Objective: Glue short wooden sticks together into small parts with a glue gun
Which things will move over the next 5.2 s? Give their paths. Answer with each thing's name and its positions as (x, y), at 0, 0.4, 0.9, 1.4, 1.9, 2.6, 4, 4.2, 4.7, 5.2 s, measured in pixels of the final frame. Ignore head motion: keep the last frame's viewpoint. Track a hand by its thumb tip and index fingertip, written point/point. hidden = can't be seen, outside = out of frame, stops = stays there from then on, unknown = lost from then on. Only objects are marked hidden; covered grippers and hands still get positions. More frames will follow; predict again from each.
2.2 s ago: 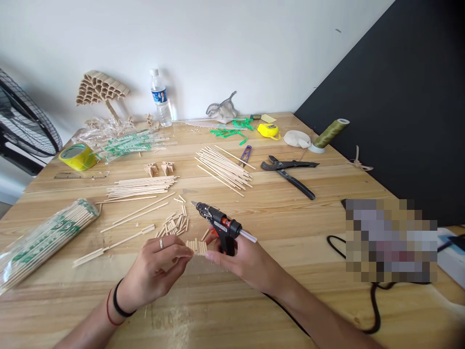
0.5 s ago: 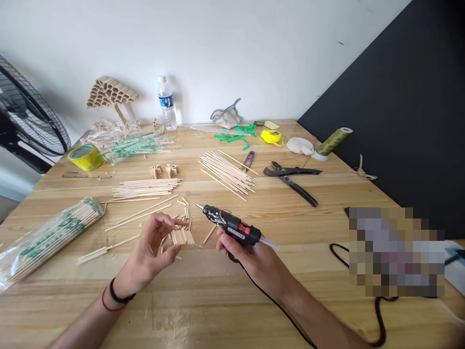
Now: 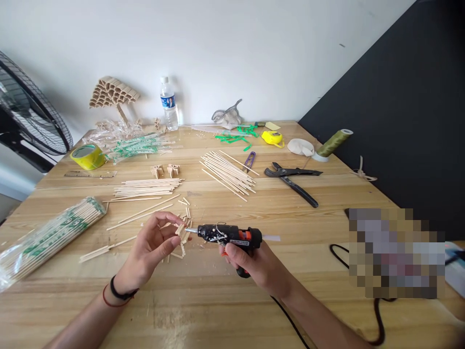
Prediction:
small panel of glued sticks: (181, 228) (182, 228) (181, 227) (183, 227) (179, 237) (177, 229) stops
left hand: (178, 236)/(179, 222) (180, 236)/(180, 223) (179, 235)/(180, 222) (178, 235)/(182, 221) (186, 248)/(192, 222) (184, 235)/(187, 219) (182, 236)/(182, 224) (182, 237)/(182, 226) (182, 237)/(180, 229) (180, 236)/(179, 230)

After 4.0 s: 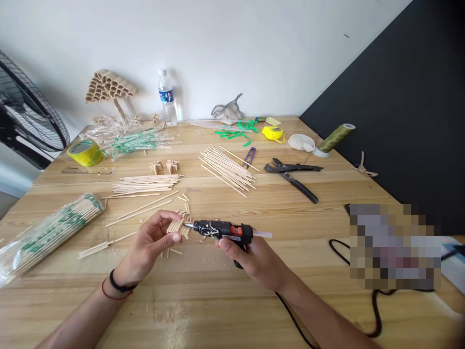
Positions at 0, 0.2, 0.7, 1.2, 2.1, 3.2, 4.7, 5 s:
black hot glue gun: (225, 232) (227, 235) (228, 235) (227, 235) (223, 236) (219, 241) stops
left hand: (181, 232)/(181, 220) (181, 232)/(181, 222) (181, 233)/(179, 225) (179, 232)/(178, 226) (183, 232)/(181, 229) stops
right hand: (218, 239)/(222, 253) (221, 241)/(220, 254) (221, 241)/(220, 254) (221, 242)/(220, 255) (214, 243)/(217, 251) (210, 252)/(224, 261) stops

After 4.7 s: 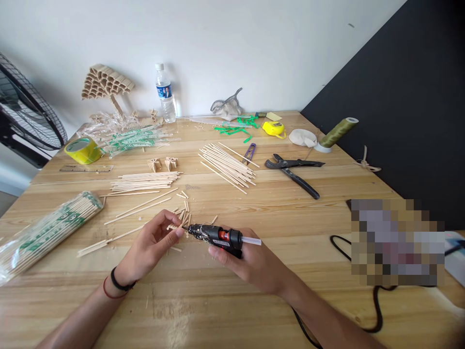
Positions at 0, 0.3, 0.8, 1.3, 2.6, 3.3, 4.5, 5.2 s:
black hot glue gun: (218, 238) (217, 238) (216, 240) (215, 241) (214, 244) (229, 215) (238, 208) (236, 210)
small panel of glued sticks: (174, 228) (175, 227) (176, 228) (178, 231) (181, 233) (204, 210) stops
left hand: (183, 227)/(180, 227) (184, 226)/(181, 229) (184, 227)/(180, 229) (186, 230)/(182, 233) (189, 233)/(184, 238) (139, 205)/(146, 210) (173, 232)/(170, 218) (169, 222)/(169, 216)
right hand: (209, 247)/(219, 254) (209, 248)/(217, 255) (208, 250)/(221, 257) (208, 251)/(222, 258) (208, 257)/(208, 256) (221, 221)/(229, 239) (228, 216)/(236, 231) (226, 218)/(233, 232)

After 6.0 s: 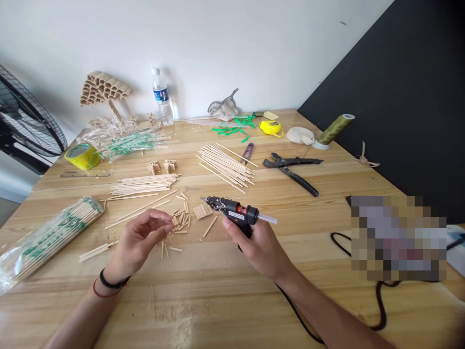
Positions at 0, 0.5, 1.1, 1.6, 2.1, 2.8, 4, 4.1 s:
black hot glue gun: (233, 210) (226, 218) (225, 221) (224, 221) (216, 235) (217, 230) (228, 220) (227, 220)
left hand: (171, 227)/(170, 223) (158, 218)/(165, 219) (159, 213)/(164, 212) (160, 214)/(163, 213) (149, 209)/(149, 216) (145, 207)/(143, 222) (165, 251)/(167, 246) (165, 251)/(167, 246)
right hand: (223, 219)/(234, 234) (219, 224)/(219, 232) (217, 229)/(221, 237) (216, 231)/(227, 241) (211, 244)/(216, 251) (212, 239)/(215, 245) (223, 225)/(234, 233) (222, 228)/(232, 235)

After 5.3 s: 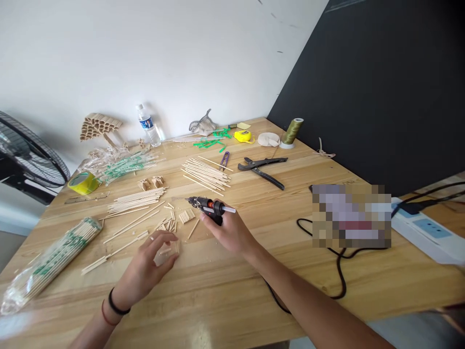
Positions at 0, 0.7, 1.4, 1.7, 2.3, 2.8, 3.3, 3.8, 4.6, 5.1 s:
black hot glue gun: (209, 207) (207, 212) (205, 217) (209, 220) (203, 234) stops
short wooden stick: hidden (180, 243) (179, 243) (170, 236) (162, 236) stops
left hand: (175, 251)/(177, 241) (179, 250)/(180, 236) (180, 250)/(180, 237) (170, 241)/(167, 229) (161, 242)/(160, 231) (162, 243)/(160, 233) stops
right hand: (201, 213)/(207, 217) (198, 217)/(207, 224) (196, 223)/(206, 230) (198, 227)/(208, 238) (191, 245)/(195, 248) (190, 247)/(189, 249) (190, 250)/(193, 254) (189, 249)/(188, 252) (190, 247)/(195, 254) (191, 245)/(190, 250)

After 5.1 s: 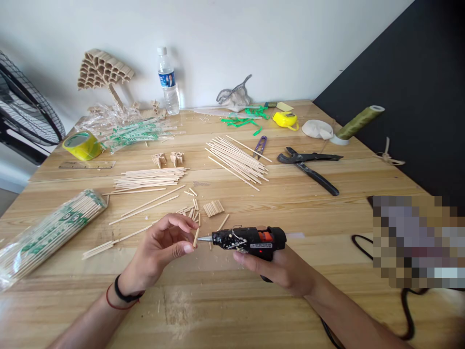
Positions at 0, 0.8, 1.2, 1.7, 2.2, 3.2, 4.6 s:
black hot glue gun: (251, 240) (251, 235) (251, 234) (249, 222) (218, 239) (239, 231) (238, 234)
short wooden stick: (196, 238) (196, 238) (196, 238) (190, 226) (178, 221) (198, 240) (201, 246)
left hand: (194, 246)/(191, 234) (193, 246)/(190, 235) (193, 246)/(189, 234) (189, 232)/(183, 228) (178, 225)/(174, 219) (194, 248)/(192, 237) (196, 255)/(194, 247)
right hand: (232, 253)/(227, 256) (234, 247)/(248, 257) (234, 246)/(245, 256) (229, 233)/(237, 233) (209, 251)/(213, 240) (201, 248)/(205, 232) (201, 252)/(207, 237)

